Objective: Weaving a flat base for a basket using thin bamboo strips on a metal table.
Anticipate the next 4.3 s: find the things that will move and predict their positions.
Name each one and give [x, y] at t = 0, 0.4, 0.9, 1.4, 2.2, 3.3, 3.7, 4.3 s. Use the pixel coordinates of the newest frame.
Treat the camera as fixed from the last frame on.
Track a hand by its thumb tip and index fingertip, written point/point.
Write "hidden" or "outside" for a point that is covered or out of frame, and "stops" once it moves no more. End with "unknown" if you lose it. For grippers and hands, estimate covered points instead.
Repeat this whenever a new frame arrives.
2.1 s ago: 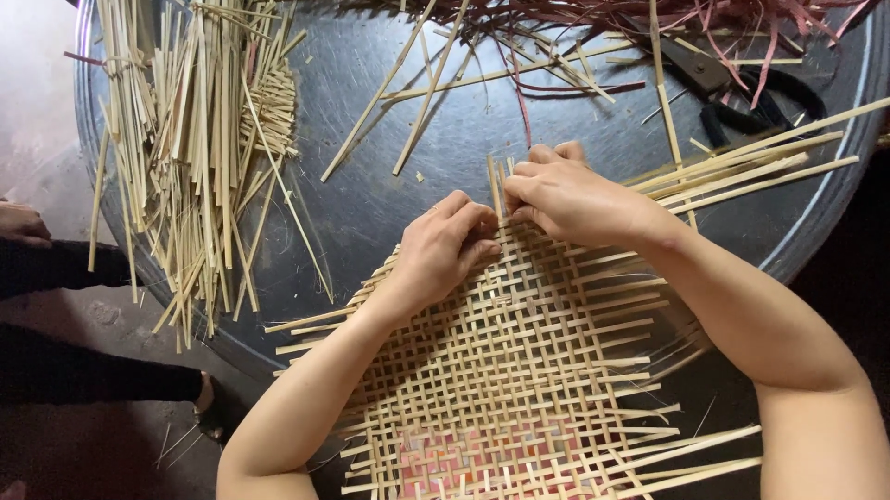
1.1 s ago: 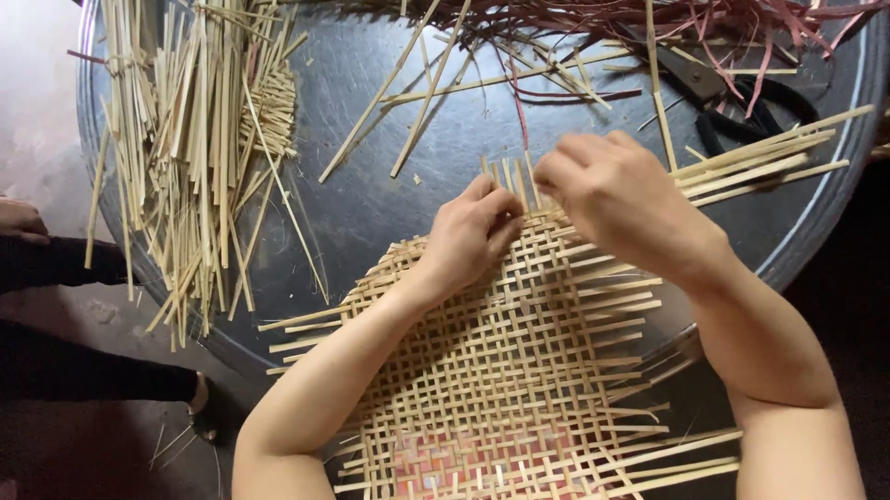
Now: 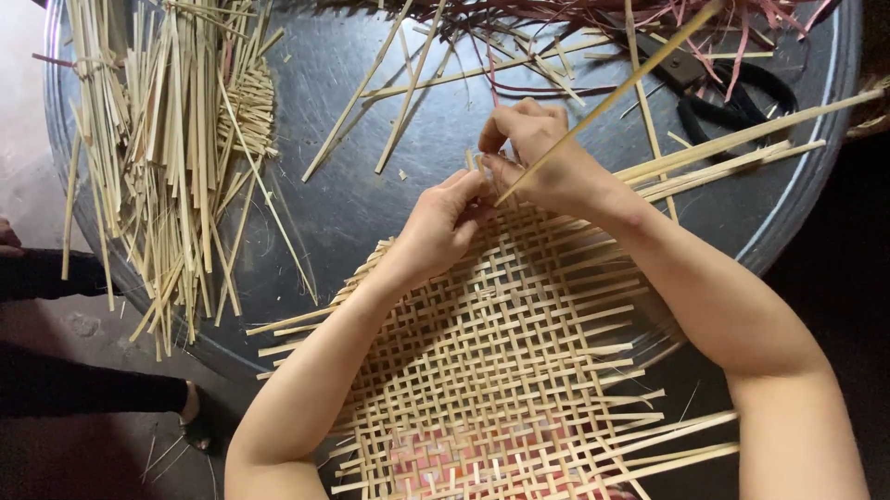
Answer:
left hand: [490, 210]/[491, 205] [487, 204]/[490, 201] [496, 209]/[498, 205] [493, 207]/[496, 199] [509, 235]/[493, 216] [521, 201]/[520, 197] [526, 204]/[522, 199] [512, 203]/[513, 195]
right hand: [489, 166]/[491, 151] [495, 172]/[498, 162] [501, 199]/[499, 194] [511, 177]/[522, 172] [519, 204]/[528, 195] [564, 189]/[576, 188] [546, 172]/[558, 176] [509, 166]/[511, 142]

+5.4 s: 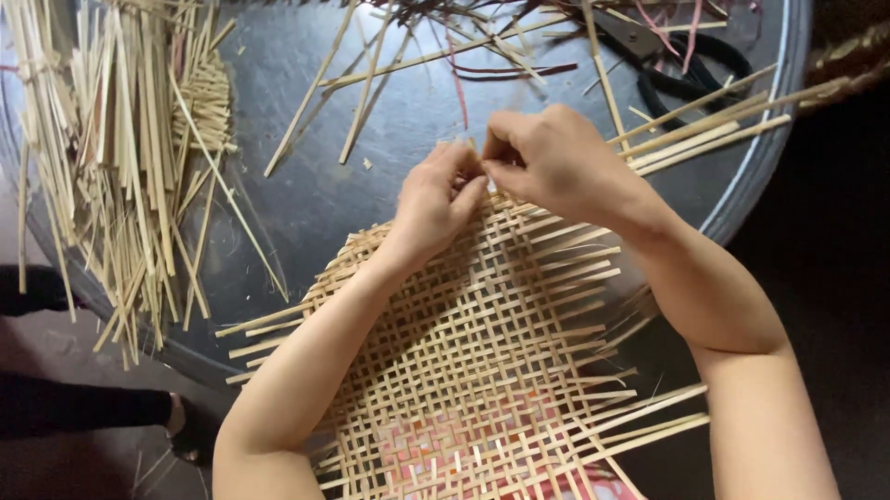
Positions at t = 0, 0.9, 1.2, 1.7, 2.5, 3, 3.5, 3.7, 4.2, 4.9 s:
woven bamboo basket base: [448, 344] [443, 346] [439, 342] [449, 339] [444, 345] [415, 312] [451, 253] [474, 264] [486, 233] [476, 240]
left hand: [483, 179]/[478, 174] [491, 199]/[478, 170] [509, 234]/[487, 187] [512, 236]/[490, 190] [420, 188]/[416, 163] [337, 207]/[338, 205] [276, 189]/[263, 175] [332, 187]/[329, 164] [345, 226]/[346, 148] [339, 230]/[345, 155]
right hand: [492, 171]/[497, 164] [513, 165]/[509, 158] [504, 184]/[505, 175] [508, 186]/[512, 178] [512, 183]/[510, 183] [538, 84]/[524, 82] unknown

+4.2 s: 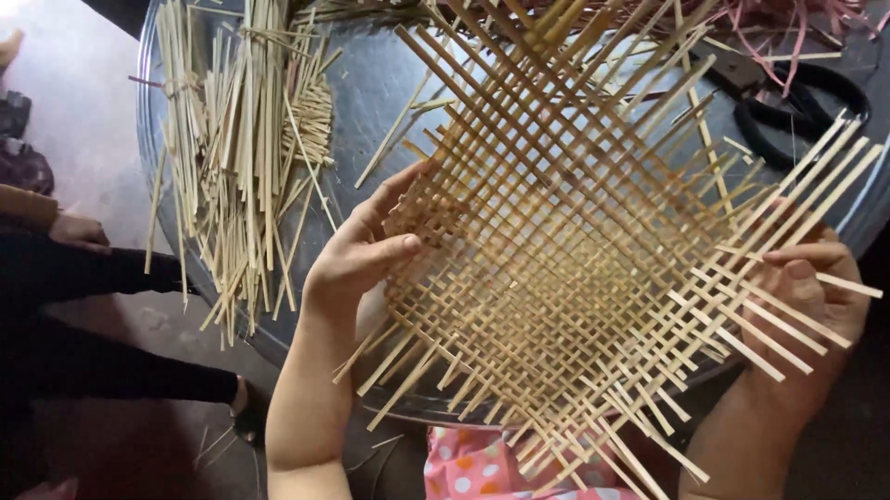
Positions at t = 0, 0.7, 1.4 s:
right hand: [793, 268]/[776, 265] [782, 282]/[772, 283] [775, 277]/[760, 287]

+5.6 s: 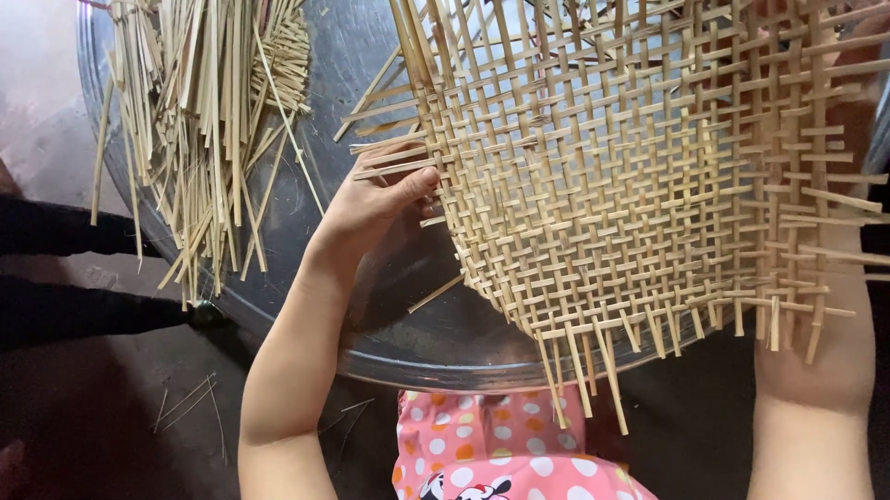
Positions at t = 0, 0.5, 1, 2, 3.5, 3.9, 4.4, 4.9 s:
woven bamboo basket base: [612, 181] [586, 199] [525, 244] [431, 362] [492, 333] stops
left hand: [447, 173]/[446, 171] [394, 158]/[419, 164] [389, 152]/[399, 106] [371, 202]/[378, 131] [463, 206]/[464, 198] stops

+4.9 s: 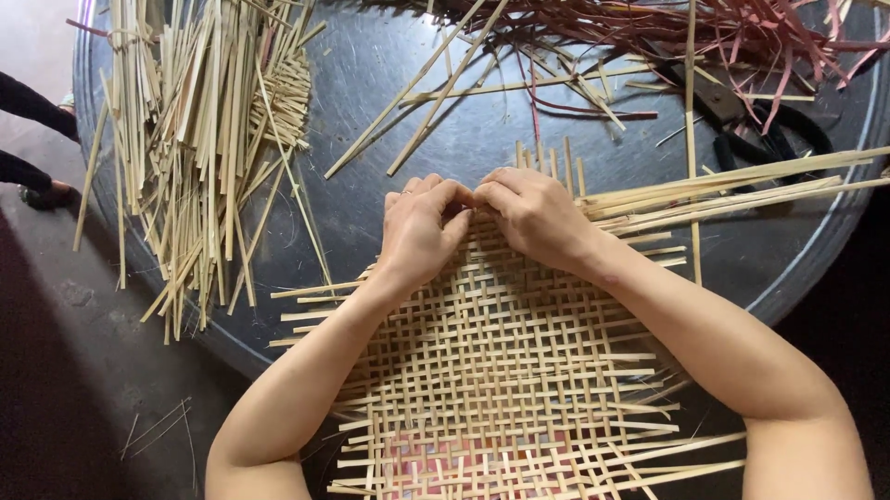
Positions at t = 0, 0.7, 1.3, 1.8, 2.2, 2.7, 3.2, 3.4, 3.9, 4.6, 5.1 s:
left hand: [469, 219]/[473, 209] [471, 210]/[474, 207] [477, 215]/[476, 213] [478, 212]/[476, 209] [477, 214]/[476, 206] [470, 228]/[467, 216] [471, 224]/[467, 222] [466, 227]/[466, 229] [472, 224]/[470, 222] [480, 222]/[480, 217] [474, 227]/[472, 223]
right hand: [482, 199]/[480, 204] [489, 212]/[489, 214] [493, 212]/[497, 219] [492, 203]/[490, 195] [486, 201]/[485, 207] [481, 212]/[480, 206] [481, 206]/[476, 202] [481, 202]/[481, 201] [479, 202]/[488, 203] [485, 201]/[492, 199] [488, 207]/[493, 206]

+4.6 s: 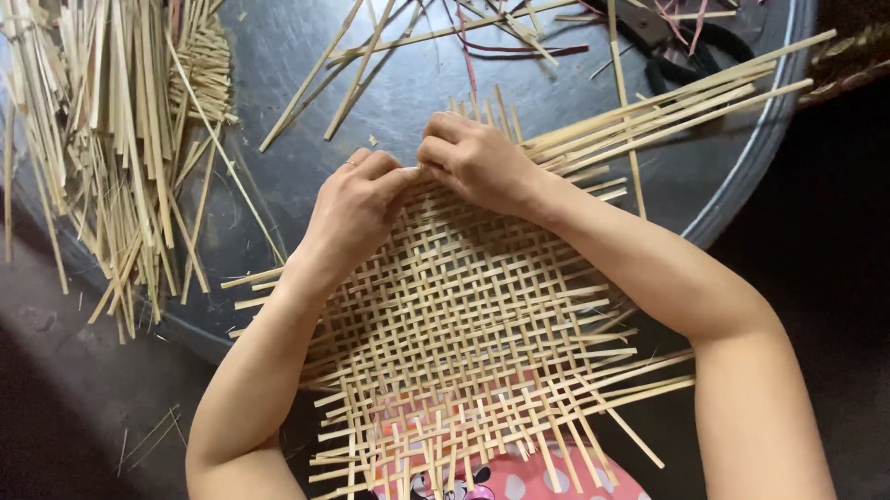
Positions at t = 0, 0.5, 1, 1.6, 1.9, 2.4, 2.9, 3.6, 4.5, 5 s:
left hand: [418, 184]/[419, 180] [417, 191]/[414, 187] [408, 189]/[404, 193] [415, 195]/[414, 182] [418, 195]/[419, 188] [416, 191]/[414, 187] [416, 195]/[420, 180] [405, 188]/[417, 184] stops
right hand: [424, 162]/[429, 159] [428, 168]/[432, 167] [431, 165]/[432, 177] [435, 169]/[427, 170] [432, 164]/[427, 163] [429, 169]/[425, 173] [426, 171]/[429, 180] [437, 175]/[432, 176] [441, 171]/[435, 177] [439, 170]/[434, 168]

